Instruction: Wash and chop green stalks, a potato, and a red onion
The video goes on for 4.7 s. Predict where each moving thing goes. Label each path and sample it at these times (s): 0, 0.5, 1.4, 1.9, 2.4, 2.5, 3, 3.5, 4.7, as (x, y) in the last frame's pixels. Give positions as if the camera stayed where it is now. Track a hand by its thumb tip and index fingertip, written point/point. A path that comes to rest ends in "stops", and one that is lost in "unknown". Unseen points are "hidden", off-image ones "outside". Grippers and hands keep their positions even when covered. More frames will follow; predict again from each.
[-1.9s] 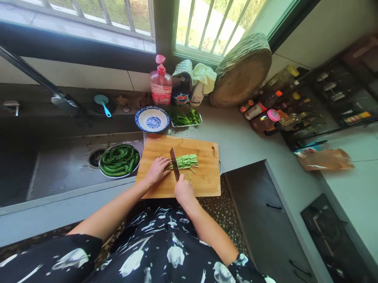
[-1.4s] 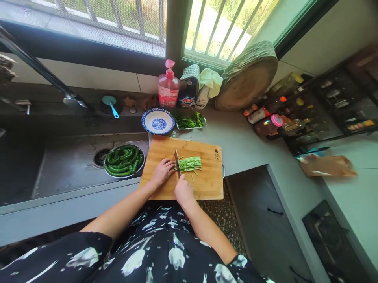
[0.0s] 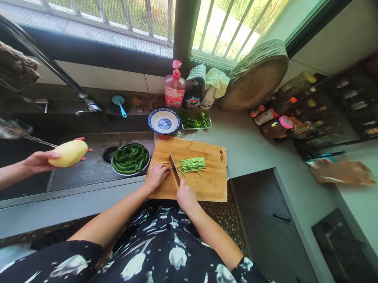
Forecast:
steel cleaver with dark handle: (174, 170) (176, 169) (207, 161) (202, 165) (211, 165) (211, 166) (212, 165) (212, 161) (213, 158)
left hand: (170, 172)/(170, 170) (169, 173)/(169, 168) (176, 167)/(176, 169) (194, 179)/(189, 159) (177, 171)/(176, 166) (166, 171)/(166, 171) (150, 168)/(150, 168) (147, 156)/(148, 158) (193, 125)/(194, 120)
right hand: (181, 189)/(181, 185) (181, 187)/(182, 184) (207, 178)/(208, 178) (206, 180)/(206, 179) (215, 180)/(215, 179) (215, 181)/(216, 179) (215, 179)/(214, 179) (218, 175)/(219, 171) (202, 114)/(200, 113)

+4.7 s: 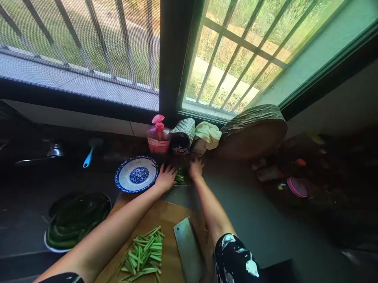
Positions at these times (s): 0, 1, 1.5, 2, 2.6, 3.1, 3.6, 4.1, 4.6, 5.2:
bunch of green stalks: (144, 254) (144, 254) (144, 254) (144, 254) (144, 254) (144, 254) (145, 255) (142, 257) (148, 246) (166, 227)
left hand: (175, 180)/(179, 172) (172, 175)/(178, 170) (171, 174)/(176, 171) (165, 180)/(174, 173) (174, 185)/(178, 173) (176, 181)/(181, 171) (134, 274)/(150, 232) (133, 270)/(146, 241) (141, 256)/(146, 244) (130, 259)/(139, 249)
right hand: (191, 165)/(189, 163) (188, 175)/(186, 176) (186, 176)/(184, 176) (187, 176)/(185, 177) (191, 169)/(188, 167) (188, 170)/(187, 168) outside/(153, 229) (149, 267)/(149, 243) (152, 250)/(151, 243) (171, 228)/(168, 224)

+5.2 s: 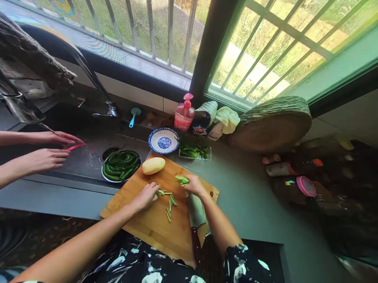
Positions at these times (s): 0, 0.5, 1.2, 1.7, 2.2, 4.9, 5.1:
bunch of green stalks: (182, 180) (198, 150) (196, 154) (196, 154) (196, 154) (206, 152) (205, 151)
left hand: (155, 195)/(160, 192) (154, 198)/(161, 193) (153, 197)/(161, 193) (146, 204)/(149, 202) (147, 207)/(151, 205) (206, 153)/(208, 152) (203, 155)/(206, 152)
right hand: (185, 184)/(182, 182) (201, 152)/(200, 151) (200, 154)/(198, 153) (154, 197)/(161, 188) (157, 188)/(157, 186) unknown

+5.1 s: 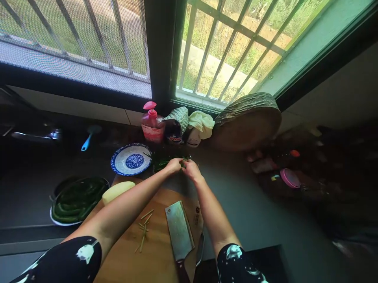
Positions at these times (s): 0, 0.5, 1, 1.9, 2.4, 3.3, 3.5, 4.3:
bunch of green stalks: (183, 164) (177, 167) (177, 167) (177, 167) (177, 167) (181, 166) (176, 168) (141, 176)
left hand: (182, 168)/(185, 163) (168, 174)/(167, 173) (116, 242)/(115, 240) unknown
right hand: (183, 167)/(182, 164) (153, 227)/(146, 213) (139, 250)/(138, 228) (167, 197)/(165, 195) (187, 165)/(184, 163) (187, 166)/(184, 164) (184, 169)/(182, 165) (98, 187)/(102, 187)

